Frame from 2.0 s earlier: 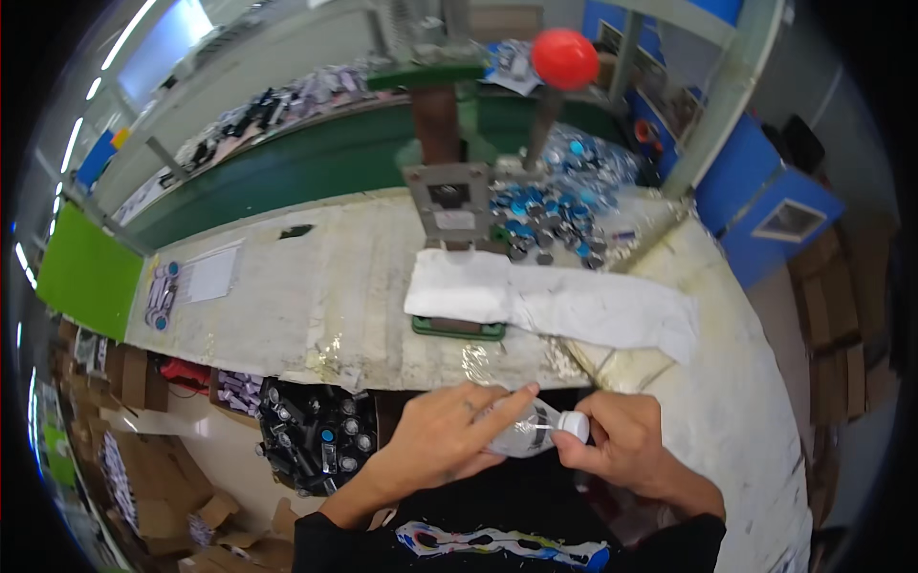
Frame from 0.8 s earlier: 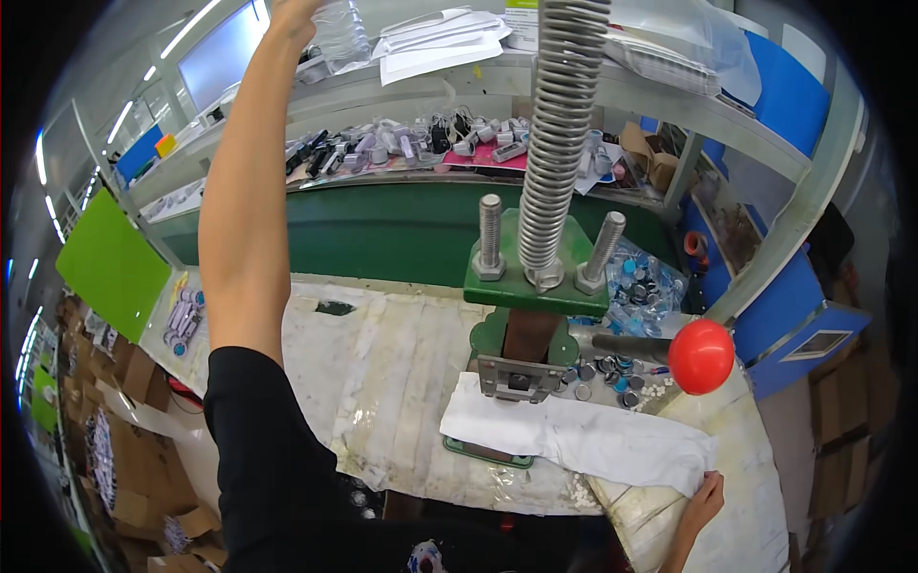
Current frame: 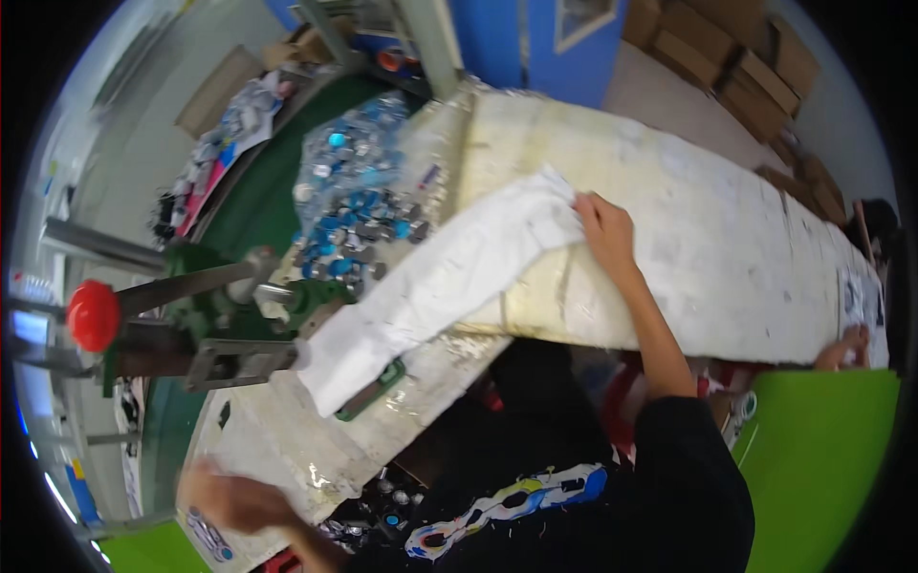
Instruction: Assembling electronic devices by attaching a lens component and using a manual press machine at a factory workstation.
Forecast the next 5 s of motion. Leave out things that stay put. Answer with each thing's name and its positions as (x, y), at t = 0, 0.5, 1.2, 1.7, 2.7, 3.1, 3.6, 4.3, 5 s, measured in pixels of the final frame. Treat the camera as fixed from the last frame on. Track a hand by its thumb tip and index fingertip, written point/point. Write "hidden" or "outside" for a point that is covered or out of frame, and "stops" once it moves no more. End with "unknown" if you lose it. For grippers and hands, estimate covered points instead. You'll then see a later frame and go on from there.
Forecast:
left hand: (213, 486)/(198, 478) (470, 453)/(436, 439) (463, 408)/(441, 399) (450, 401)/(436, 390) (446, 400)/(433, 389) (444, 400)/(431, 390) (442, 399)/(429, 389) stops
right hand: (582, 200)/(580, 210) (606, 151)/(604, 164) (623, 110)/(622, 120) stops

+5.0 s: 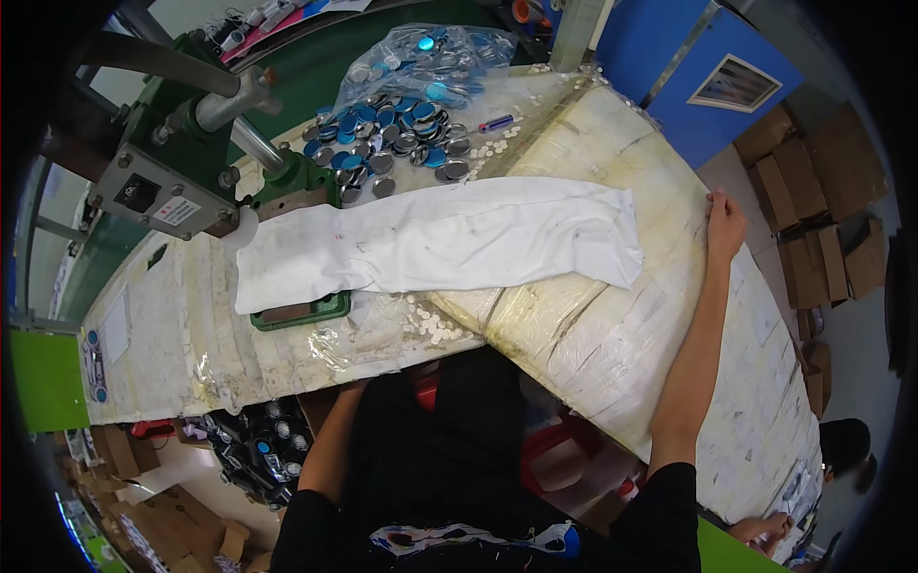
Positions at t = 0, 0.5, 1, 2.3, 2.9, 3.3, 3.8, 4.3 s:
left hand: (370, 353)/(364, 338) (371, 353)/(366, 338) (374, 351)/(368, 336) (412, 347)/(407, 333) (435, 372)/(424, 376) (440, 374)/(430, 372) (428, 374)/(421, 366) (446, 369)/(436, 360)

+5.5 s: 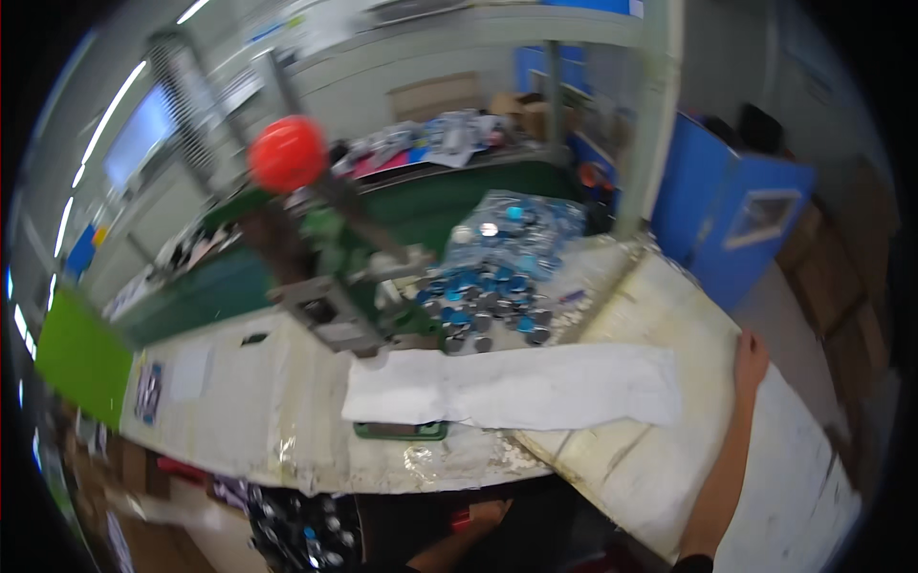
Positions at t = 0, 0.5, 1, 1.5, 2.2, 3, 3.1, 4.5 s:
left hand: (510, 504)/(497, 502) (488, 500)/(472, 511) stops

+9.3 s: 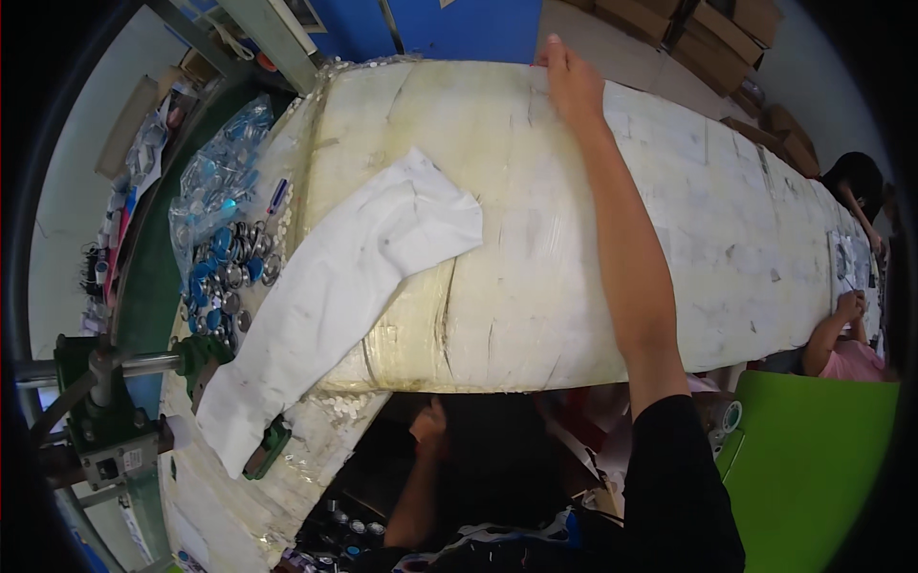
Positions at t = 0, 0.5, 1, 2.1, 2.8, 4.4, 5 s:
left hand: (435, 396)/(433, 415) (434, 396)/(432, 416) (432, 398)/(431, 417) (431, 397)/(430, 413) (437, 400)/(434, 415) (437, 384)/(431, 390) (431, 403)/(431, 416)
right hand: (553, 41)/(545, 56) (572, 38)/(553, 58) (535, 67)/(538, 56) (544, 56)/(547, 55) (569, 56)/(565, 52) (543, 60)/(543, 63) (549, 60)/(552, 63)

